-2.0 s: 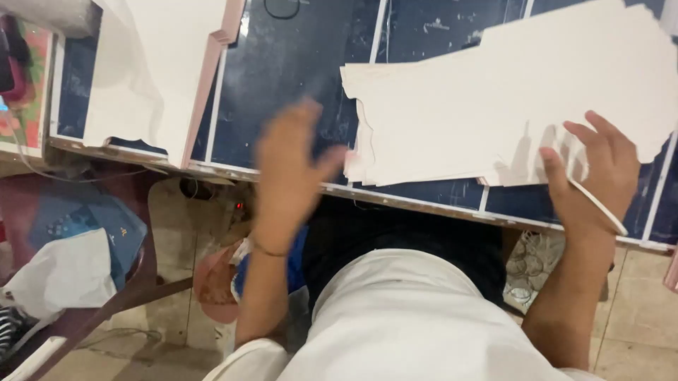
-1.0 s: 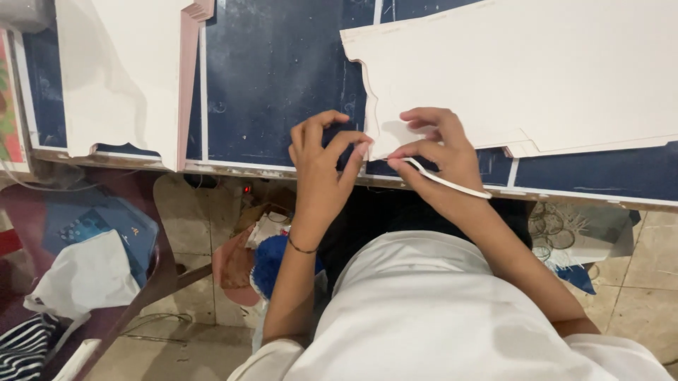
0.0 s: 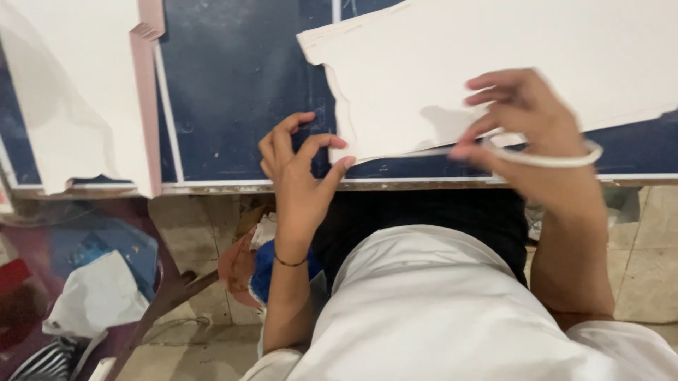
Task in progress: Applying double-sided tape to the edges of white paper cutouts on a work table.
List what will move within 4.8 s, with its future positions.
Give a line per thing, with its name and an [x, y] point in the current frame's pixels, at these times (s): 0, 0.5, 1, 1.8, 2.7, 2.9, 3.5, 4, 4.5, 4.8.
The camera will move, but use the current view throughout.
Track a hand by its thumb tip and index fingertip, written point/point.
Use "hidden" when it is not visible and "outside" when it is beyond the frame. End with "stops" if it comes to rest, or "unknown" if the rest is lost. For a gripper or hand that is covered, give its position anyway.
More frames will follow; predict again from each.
thin white roll of double-sided tape: [545, 155] [576, 120] [580, 96] [544, 132] [429, 185] [501, 170] [583, 140] [567, 122] [560, 117] [566, 129]
stack of white paper cutouts: [498, 66] [498, 66] [511, 55] [495, 37] [489, 55] [489, 55] [489, 55] [495, 37] [497, 32] [502, 29]
left hand: [353, 154]/[344, 150] [353, 154]/[343, 151] [483, 131]/[475, 81] [459, 90]/[455, 41] [361, 156]/[321, 111] [359, 150]/[322, 111] [456, 135]/[431, 78] [490, 95]/[478, 40] [470, 90]/[478, 13] [487, 89]/outside
right hand: [451, 158]/[462, 140] [498, 106]/[515, 111] [502, 105]/[514, 107] [480, 106]/[486, 107] [366, 154]/[372, 155] [425, 144]/[447, 139] [516, 117]/[529, 125] [517, 85]/[522, 90] [506, 82]/[514, 81] [517, 85]/[521, 87]

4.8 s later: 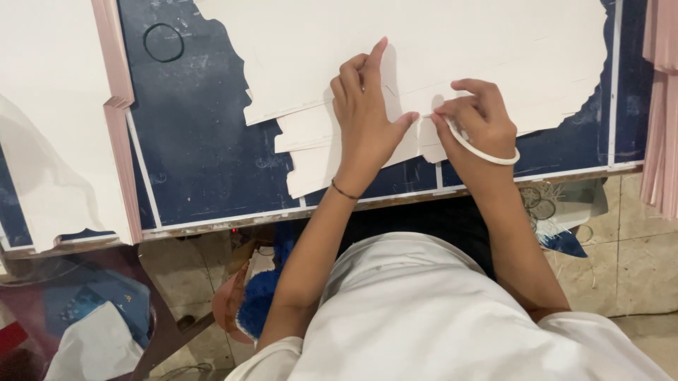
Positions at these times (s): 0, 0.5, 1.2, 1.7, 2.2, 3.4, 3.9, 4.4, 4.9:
thin white roll of double-sided tape: [482, 143] [488, 188] [435, 129] [445, 122] [439, 112] [454, 108] [419, 152] [368, 164] [455, 156]
stack of white paper cutouts: [424, 64] [424, 64] [428, 42] [443, 31] [441, 51] [443, 67] [424, 74] stops
left hand: [420, 115]/[382, 44] [303, 122]/[289, 95] [300, 142]/[293, 133] [308, 139]/[291, 134] [305, 134]/[285, 111] [310, 126]/[301, 109] [298, 147]/[298, 130] [296, 122]/[297, 122] [304, 124]/[301, 121]
right hand: [436, 111]/[439, 112] [438, 147]/[448, 141] [374, 101]/[368, 82] [383, 96]/[389, 72] [381, 89]/[381, 68] [389, 76]/[408, 51] [368, 120]/[367, 118] [308, 135]/[316, 138] [393, 124]/[407, 124]

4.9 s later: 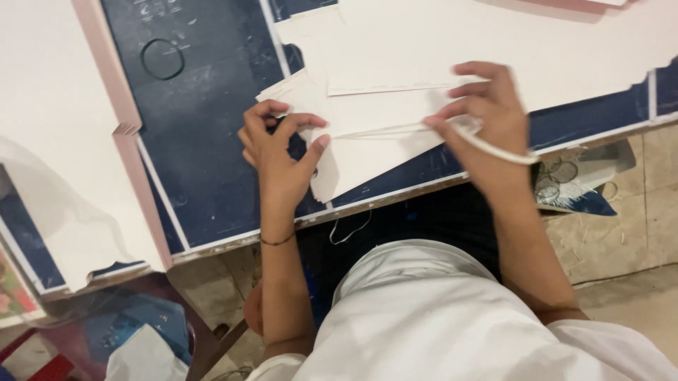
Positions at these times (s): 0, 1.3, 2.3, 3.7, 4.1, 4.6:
thin white roll of double-sided tape: [494, 144] [528, 116] [402, 164] [531, 121] [527, 151] [412, 193]
stack of white paper cutouts: [466, 69] [492, 57] [471, 58] [471, 57] [461, 58] [461, 58]
left hand: [328, 132]/[323, 129] [437, 90]/[454, 47] [322, 135]/[315, 134] [449, 108]/[438, 62] [460, 104]/[439, 59] [338, 164]/[328, 164]
right hand: [422, 120]/[436, 117] [480, 79]/[479, 75] [341, 149]/[348, 149] [480, 97]/[485, 102] [480, 113]/[484, 118] [361, 188]/[365, 183]

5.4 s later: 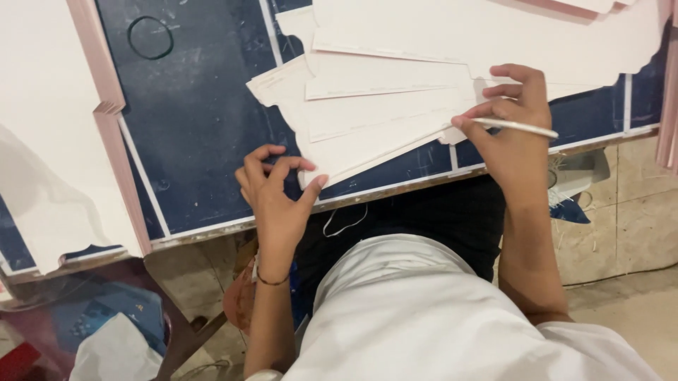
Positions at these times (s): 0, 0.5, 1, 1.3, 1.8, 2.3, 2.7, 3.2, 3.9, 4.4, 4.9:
thin white roll of double-sided tape: [513, 127] [521, 136] [498, 129] [496, 169] [383, 199] [414, 190] [506, 139] [509, 138] [489, 178] [383, 200] [415, 186]
left hand: [325, 173]/[313, 173] [413, 119]/[432, 97] [426, 105]/[406, 53] [430, 104]/[404, 47] [314, 176]/[309, 173] [320, 185]/[308, 176] [338, 172]/[323, 160] [374, 101]/[394, 75] [428, 108]/[389, 39] [311, 172]/[274, 127] [315, 179]/[267, 138]
right hand: [452, 115]/[466, 118] [465, 103]/[475, 110] [449, 100]/[459, 102] [453, 126]/[455, 129] [330, 192]/[334, 188] [353, 171]/[363, 167] [442, 121]/[456, 127] [457, 99]/[463, 99] [451, 131]/[451, 134] [327, 185]/[331, 180] [352, 164]/[363, 161]

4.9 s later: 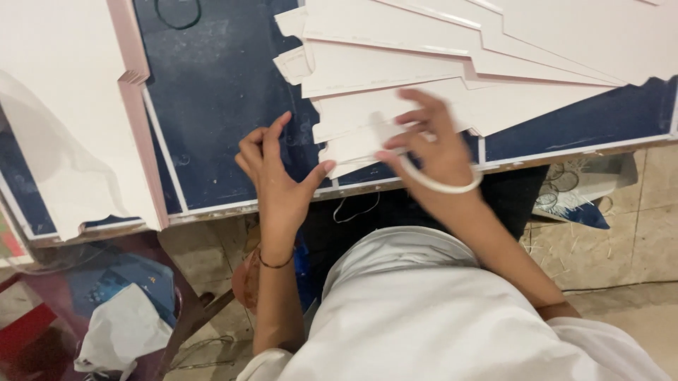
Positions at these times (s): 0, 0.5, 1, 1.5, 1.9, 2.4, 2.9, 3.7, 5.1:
thin white roll of double-sided tape: [441, 175] [533, 121] [527, 112] [528, 124] [540, 169] [501, 167] [496, 161] [502, 174] [539, 122]
stack of white paper cutouts: [477, 53] [477, 53] [495, 33] [491, 36] [494, 39] [494, 27] [486, 20] [489, 38] [489, 38]
left hand: [336, 162]/[290, 117] [397, 137]/[358, 70] [449, 123]/[439, 54] [453, 96]/[435, 38] [448, 91]/[436, 38] [393, 98]/[408, 55] [389, 49]/outside [334, 140]/[325, 141] [362, 132]/[339, 108]
right hand: [377, 148]/[388, 146] [471, 113]/[484, 121] [482, 85]/[480, 91] [480, 92]/[485, 97] [504, 116]/[504, 119] [451, 126]/[453, 106] [451, 113]/[453, 102] [453, 129]/[455, 127] [482, 93]/[497, 102]

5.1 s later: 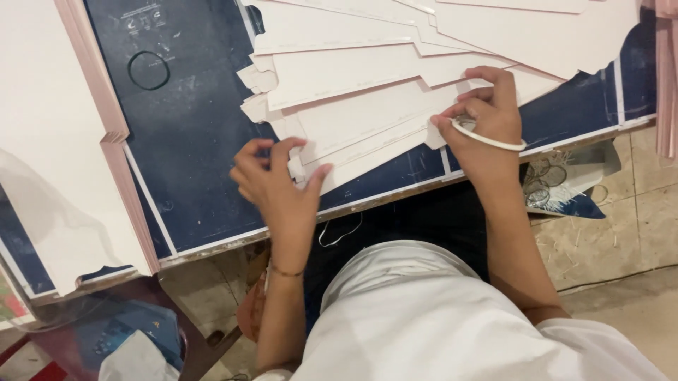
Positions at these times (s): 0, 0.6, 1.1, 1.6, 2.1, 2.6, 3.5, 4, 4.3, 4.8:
thin white roll of double-sided tape: [488, 135] [518, 136] [488, 128] [470, 162] [357, 175] [460, 133] [480, 118] [484, 154] [440, 169] [355, 183]
stack of white paper cutouts: [440, 66] [445, 50] [442, 54] [434, 62] stops
left hand: [330, 163]/[305, 145] [366, 65]/[395, 71] [413, 100]/[396, 58] [373, 91]/[365, 62] [288, 154]/[288, 150] [293, 152]/[289, 148] [407, 92]/[393, 52] [419, 91]/[393, 45] [326, 116]/[310, 98] [292, 168]/[287, 165]
right hand: [434, 115]/[448, 122] [463, 89]/[468, 88] [439, 95]/[444, 92] [421, 121]/[420, 117] [296, 164]/[306, 163] [392, 126]/[406, 121] [434, 88]/[432, 85] [443, 108]/[445, 113] [386, 144]/[388, 136] [304, 174]/[312, 174]

